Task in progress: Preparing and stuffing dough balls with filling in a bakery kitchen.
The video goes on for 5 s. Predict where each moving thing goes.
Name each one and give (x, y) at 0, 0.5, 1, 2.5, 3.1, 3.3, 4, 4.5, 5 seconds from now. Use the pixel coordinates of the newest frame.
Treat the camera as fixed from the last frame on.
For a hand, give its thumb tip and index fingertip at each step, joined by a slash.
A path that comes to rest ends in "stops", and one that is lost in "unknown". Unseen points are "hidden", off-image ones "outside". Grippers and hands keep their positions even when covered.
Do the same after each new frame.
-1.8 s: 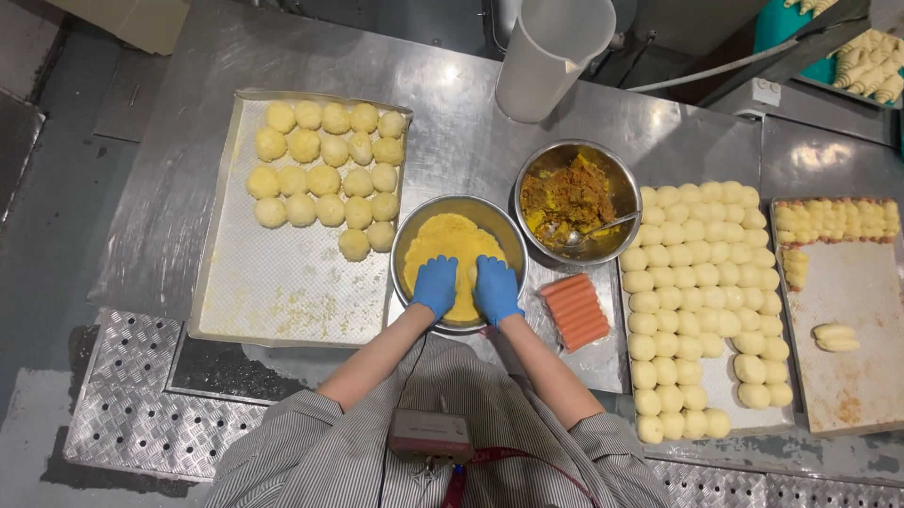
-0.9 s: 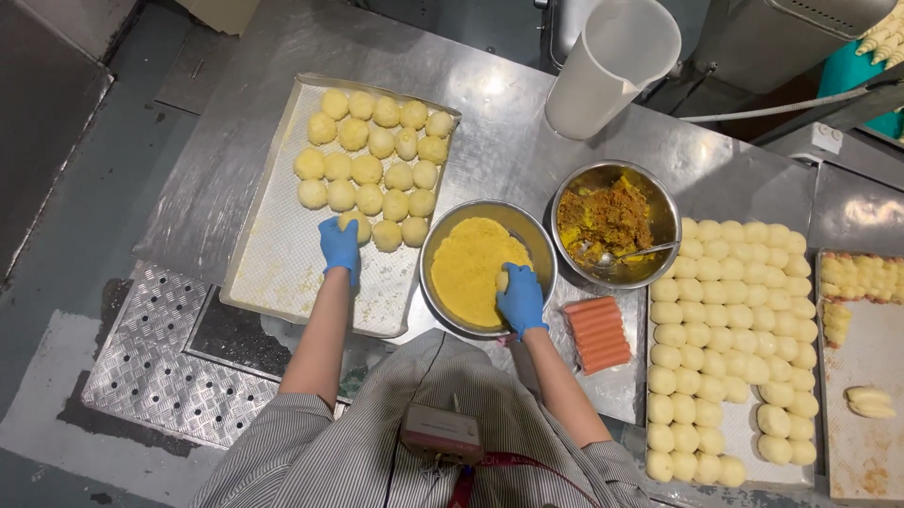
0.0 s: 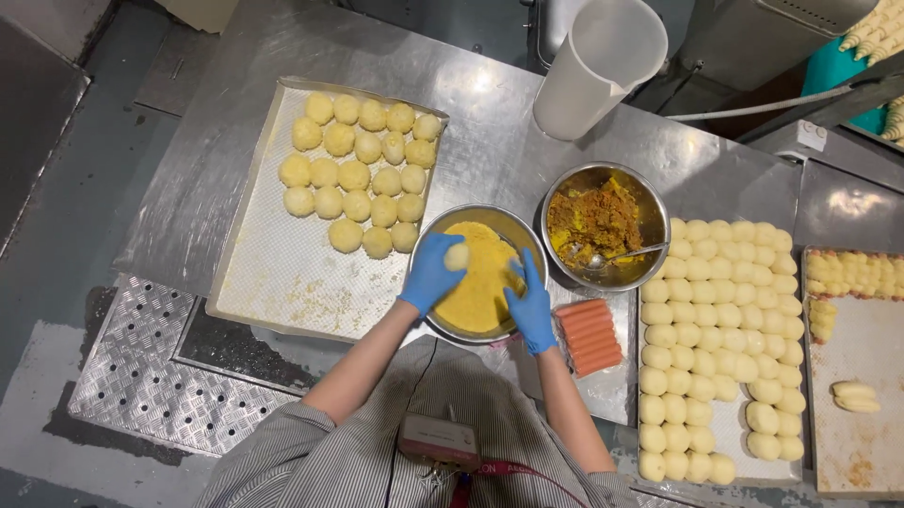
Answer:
crumb-coated dough ball: (456, 257) (318, 232) (341, 239) stops
steel bowl of yellow crumbs: (477, 272) (479, 279) (479, 203) (514, 171) stops
plain pale dough piece: hidden hidden hidden hidden hidden hidden (640, 360) (497, 323) (499, 324)
left hand: (460, 266)/(457, 238) (321, 235)/(302, 225) (364, 226)/(359, 212) (629, 489)/outside outside (653, 421)/(675, 397) (550, 343)/(552, 325) (492, 321)/(490, 304) (486, 343)/(499, 326)
right hand: (504, 285)/(514, 261) (518, 331)/(506, 333) (501, 266)/(493, 265) outside outside/(741, 489) (771, 479)/(773, 465) (637, 367)/(659, 364) (534, 311)/(558, 290) (507, 359)/(496, 332)

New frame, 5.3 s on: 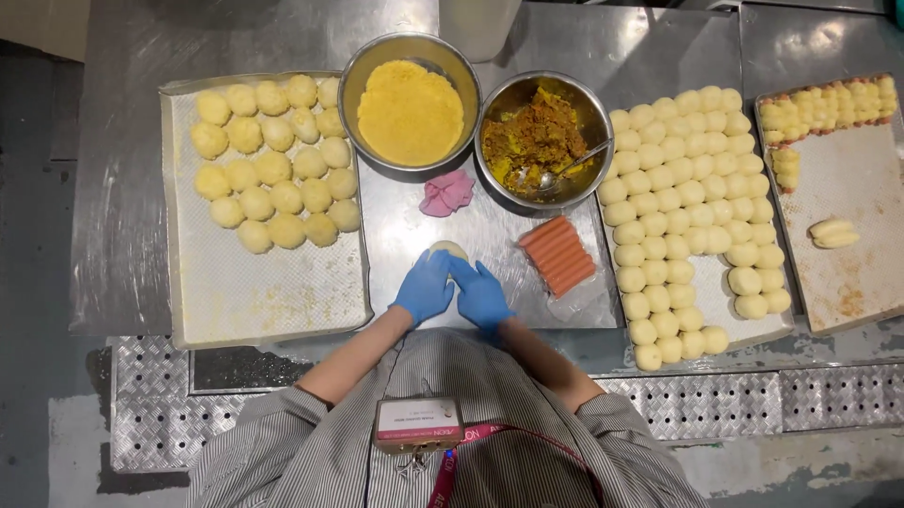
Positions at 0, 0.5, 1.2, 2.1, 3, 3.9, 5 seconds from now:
plain pale dough piece: (448, 260) (449, 257) (448, 249) (448, 265) (448, 260) (442, 260) (491, 243)
left hand: (451, 285)/(451, 258) (443, 268)/(450, 238) (439, 293)/(444, 258) (441, 286)/(440, 250) (444, 296)/(445, 254) (441, 251)/(431, 242) (479, 220)/(488, 208)
right hand: (465, 291)/(448, 262) (458, 267)/(449, 238) (450, 294)/(447, 260) (454, 284)/(457, 255) (458, 293)/(458, 257) (432, 278)/(443, 230) (506, 226)/(502, 220)

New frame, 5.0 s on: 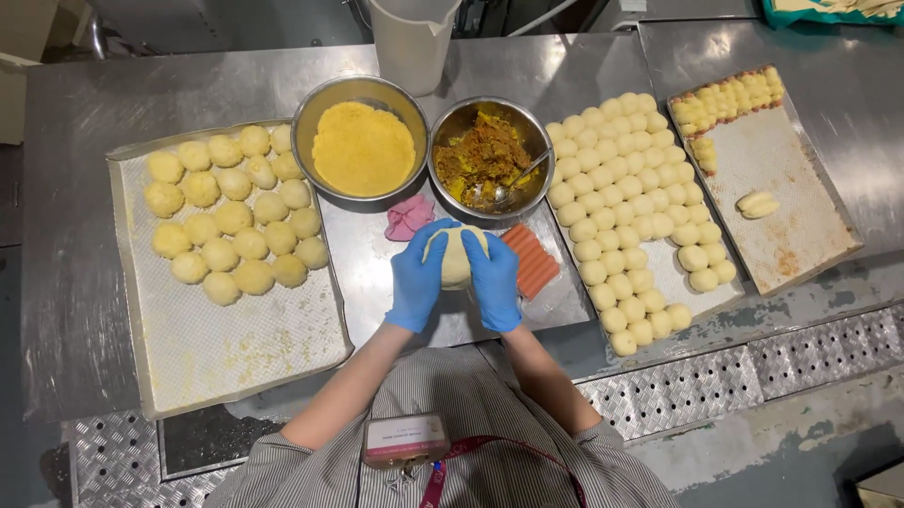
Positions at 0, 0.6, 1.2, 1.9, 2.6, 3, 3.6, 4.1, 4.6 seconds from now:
plain pale dough piece: (455, 257) (455, 256) (462, 274) (455, 277) (477, 274) (493, 262) (433, 265) (420, 253) (438, 241)
metal spoon: (521, 175) (521, 175) (521, 175) (521, 175) (521, 175) (521, 175) (521, 175) (511, 189) (494, 192)
left hand: (441, 237)/(447, 225) (451, 251)/(456, 244) (417, 251)/(453, 245) (403, 252)/(425, 241) (433, 251)/(447, 244) (481, 258)/(496, 243) (410, 259)/(431, 244) (398, 247)/(416, 236) (423, 235)/(435, 226)
right hand: (466, 240)/(461, 236) (494, 233)/(466, 233) (472, 261)/(482, 251) (490, 267)/(504, 261) (512, 251)/(515, 248) (513, 221)/(528, 174) (516, 176)/(527, 145) (532, 192)/(534, 189) (505, 202)/(506, 202)

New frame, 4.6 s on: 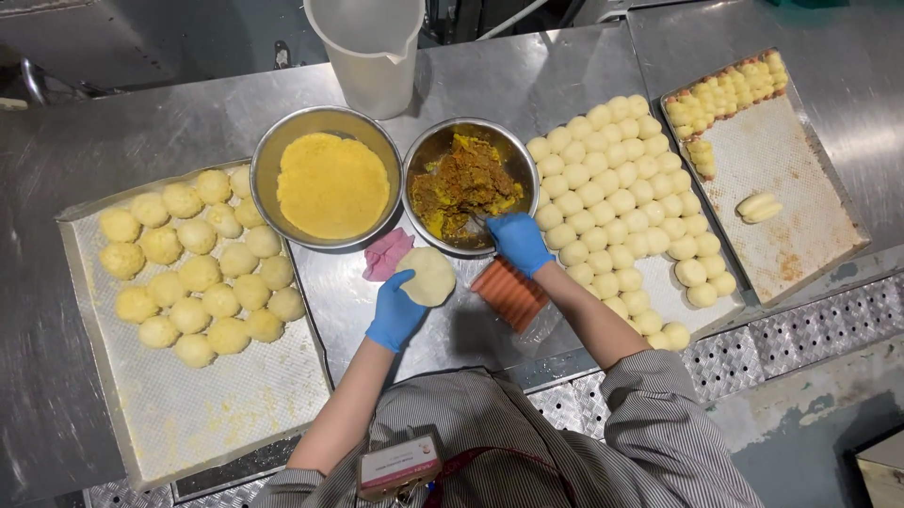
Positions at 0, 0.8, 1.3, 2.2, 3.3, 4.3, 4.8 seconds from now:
plain pale dough piece: (425, 277) (426, 241) (438, 216) (408, 247) (415, 248) (424, 212) (423, 218)
metal spoon: (480, 224) (477, 228) (456, 223) (449, 208) (465, 242) (431, 221) (433, 218)
left hand: (408, 274)/(421, 258) (398, 225)/(421, 216) (402, 205)/(434, 193) (375, 233)/(398, 221) (378, 232)/(405, 223) (389, 200)/(415, 183) (386, 205)/(413, 189)
right hand: (493, 227)/(495, 226) (502, 228)/(497, 219) (486, 252)/(479, 232) (463, 221)/(459, 218) (482, 240)/(481, 237) (463, 259)/(457, 238) (465, 265)/(460, 234)

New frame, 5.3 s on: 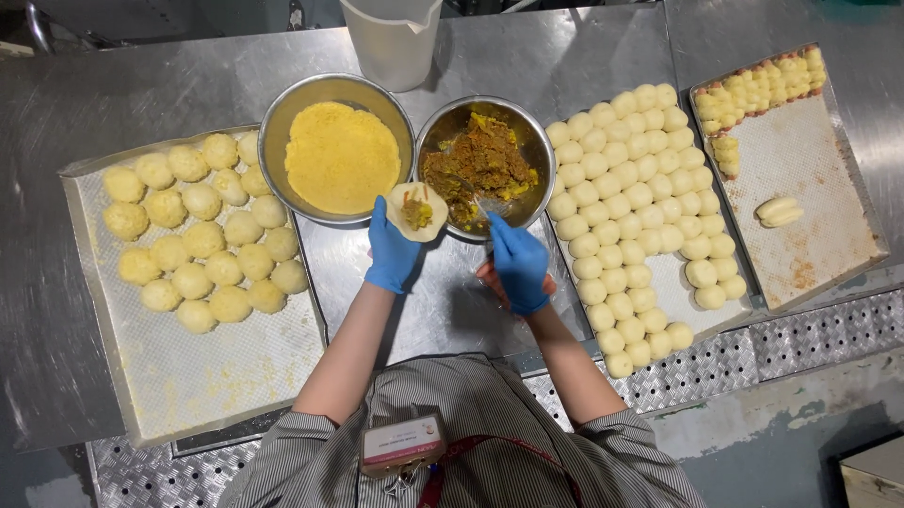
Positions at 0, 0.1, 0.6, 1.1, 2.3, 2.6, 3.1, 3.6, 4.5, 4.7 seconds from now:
plain pale dough piece: (417, 212) (404, 214) (395, 232) (418, 222) (434, 213) (435, 219) (435, 216) (455, 209) (433, 210) (422, 212)
metal spoon: (480, 209) (493, 208) (476, 221) (464, 214) (456, 210) (449, 218) (458, 206) (469, 203) (509, 211) (508, 205)
left hand: (386, 200)/(411, 185) (386, 207)/(401, 191) (381, 227)/(396, 206) (391, 208)/(414, 198) (406, 197)/(433, 184) (406, 195)/(436, 189) (408, 196)/(438, 188) (430, 193)/(454, 180) (429, 212)/(434, 187) (418, 215)/(423, 191)
right hand: (491, 235)/(487, 217) (500, 224)/(499, 212) (482, 236)/(482, 236) (487, 237)/(482, 224) (498, 244)/(485, 223) (502, 246)/(479, 224) (508, 234)/(492, 215) (513, 232)/(495, 209) (532, 213)/(531, 209) (530, 213)/(529, 208)

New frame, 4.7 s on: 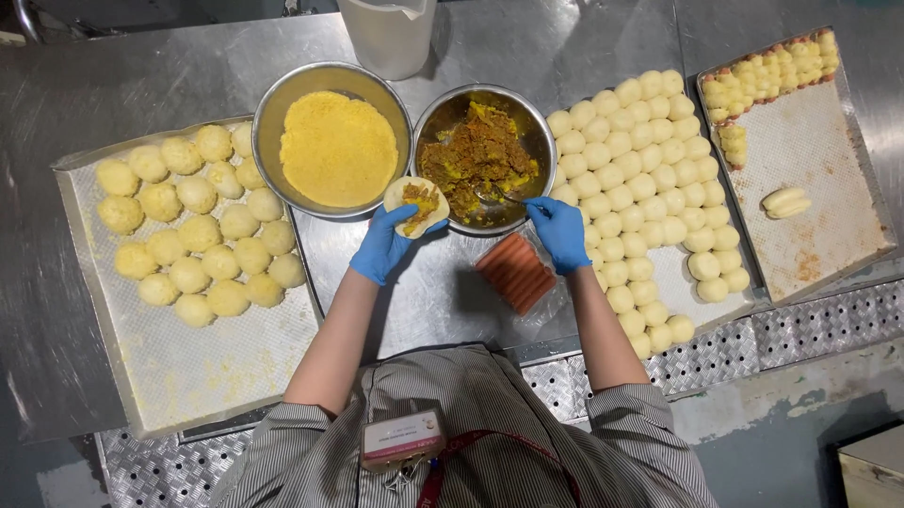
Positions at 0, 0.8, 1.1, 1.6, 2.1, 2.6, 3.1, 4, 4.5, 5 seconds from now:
plain pale dough piece: (417, 206) (402, 222) (419, 216) (437, 205) (437, 210) (433, 262) (422, 286) (407, 333) (418, 311) (416, 308)
metal spoon: (506, 199) (481, 214) (481, 201) (463, 197) (500, 211) (526, 227) stops
left hand: (413, 209)/(418, 183) (394, 221)/(402, 201) (403, 210)/(421, 196) (425, 194)/(440, 177) (429, 212)/(441, 188) (427, 263)/(435, 235) (421, 290)/(428, 257) (401, 340)/(430, 321) (403, 322)/(423, 295) (417, 305)/(415, 283)
right hand: (529, 207)/(528, 201) (497, 221)/(493, 216) (507, 217)/(499, 207) (505, 226)/(493, 207) (518, 219)/(517, 204) (471, 271)/(472, 259) (448, 285)/(444, 267) (427, 338)/(416, 325) (439, 318)/(438, 295) (427, 321)/(420, 309)

